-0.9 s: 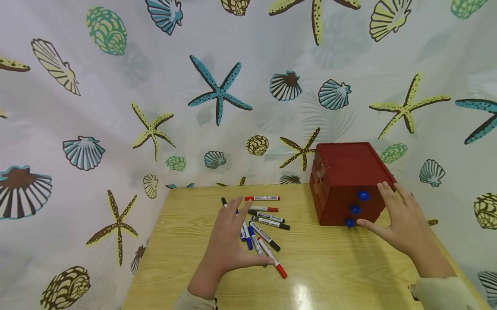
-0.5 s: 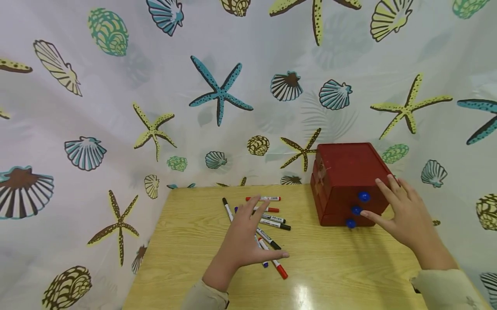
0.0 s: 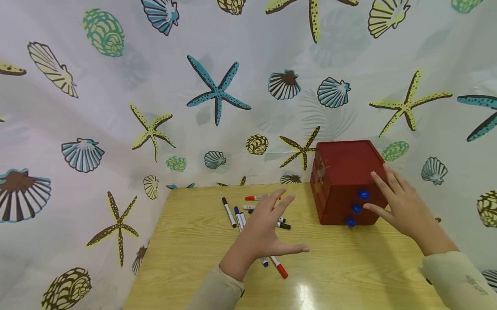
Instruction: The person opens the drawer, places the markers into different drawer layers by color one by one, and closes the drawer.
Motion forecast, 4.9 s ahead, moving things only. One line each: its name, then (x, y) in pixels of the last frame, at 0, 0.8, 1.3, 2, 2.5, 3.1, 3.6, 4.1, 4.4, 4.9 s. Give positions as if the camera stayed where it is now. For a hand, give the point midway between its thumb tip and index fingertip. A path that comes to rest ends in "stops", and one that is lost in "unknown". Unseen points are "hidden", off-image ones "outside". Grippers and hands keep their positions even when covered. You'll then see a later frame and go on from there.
red drawer cabinet: (349, 182) (349, 182) (349, 182) (348, 181) (349, 181) (349, 181) (348, 184) (344, 190) (342, 196) (340, 210)
red top drawer with blue knob: (361, 193) (361, 193) (361, 193) (361, 194) (361, 194) (360, 194) (358, 199) (354, 208) (352, 216) (348, 233)
left hand: (299, 218) (329, 204) (345, 194) (349, 185) (352, 181) (351, 181) (349, 185) (345, 193) (343, 200) (339, 215)
right hand: (363, 189) (361, 186) (359, 181) (359, 183) (361, 182) (358, 181) (357, 184) (354, 192) (352, 199) (348, 214)

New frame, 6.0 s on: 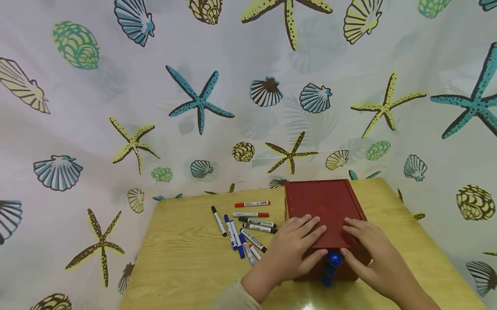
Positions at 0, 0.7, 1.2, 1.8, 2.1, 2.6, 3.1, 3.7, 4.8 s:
red top drawer with blue knob: (333, 255) (334, 256) (335, 256) (336, 258) (337, 261) (340, 267) stops
right hand: (338, 237) (331, 253) (329, 252) (329, 255) (331, 261) (335, 271) (337, 276) (364, 270) (336, 242)

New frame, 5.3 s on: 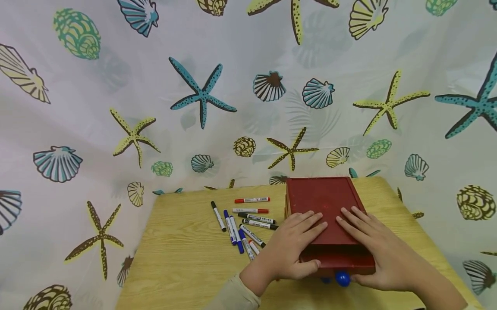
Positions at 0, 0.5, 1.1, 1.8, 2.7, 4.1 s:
black-capped marker: (218, 216) (218, 216) (218, 216) (219, 216) (220, 217) (278, 226)
left hand: (323, 238) (322, 239) (290, 221) (225, 211) (223, 224) (274, 229)

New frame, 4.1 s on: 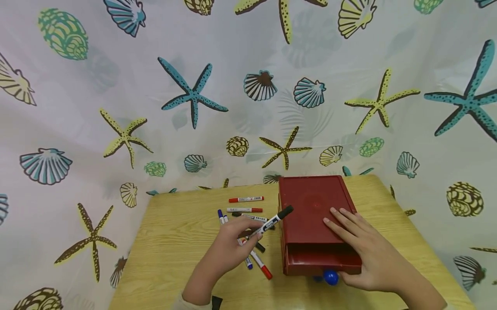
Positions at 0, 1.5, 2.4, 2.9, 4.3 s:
black-capped marker: (268, 226) (326, 250) (327, 259) (320, 260) (320, 262)
left hand: (265, 229) (311, 251) (307, 255) (307, 254) (267, 236)

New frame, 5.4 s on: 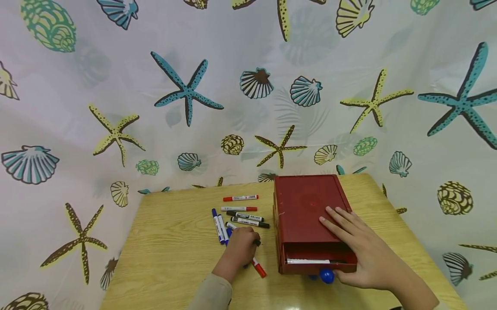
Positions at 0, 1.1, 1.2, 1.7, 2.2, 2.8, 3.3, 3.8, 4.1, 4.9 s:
black-capped marker: (245, 235) (252, 223) (254, 222) (266, 231) hidden hidden hidden (327, 251) hidden hidden
left hand: (259, 237) (262, 215) (262, 215) (268, 216) (274, 214) (302, 235) (310, 245) (310, 248) (302, 243) (272, 226)

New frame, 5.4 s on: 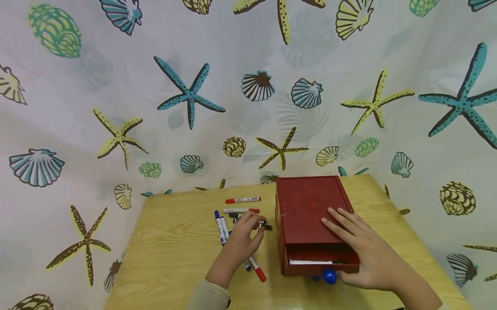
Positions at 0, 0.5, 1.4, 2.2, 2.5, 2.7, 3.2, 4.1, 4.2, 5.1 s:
black-capped marker: (259, 226) (259, 226) (261, 224) (270, 211) (285, 204) hidden (296, 207) (311, 239) (312, 241) (328, 248)
left hand: (267, 222) (262, 219) (262, 225) (258, 209) (259, 205) (262, 206) (280, 213) (308, 232) (309, 235) (312, 238)

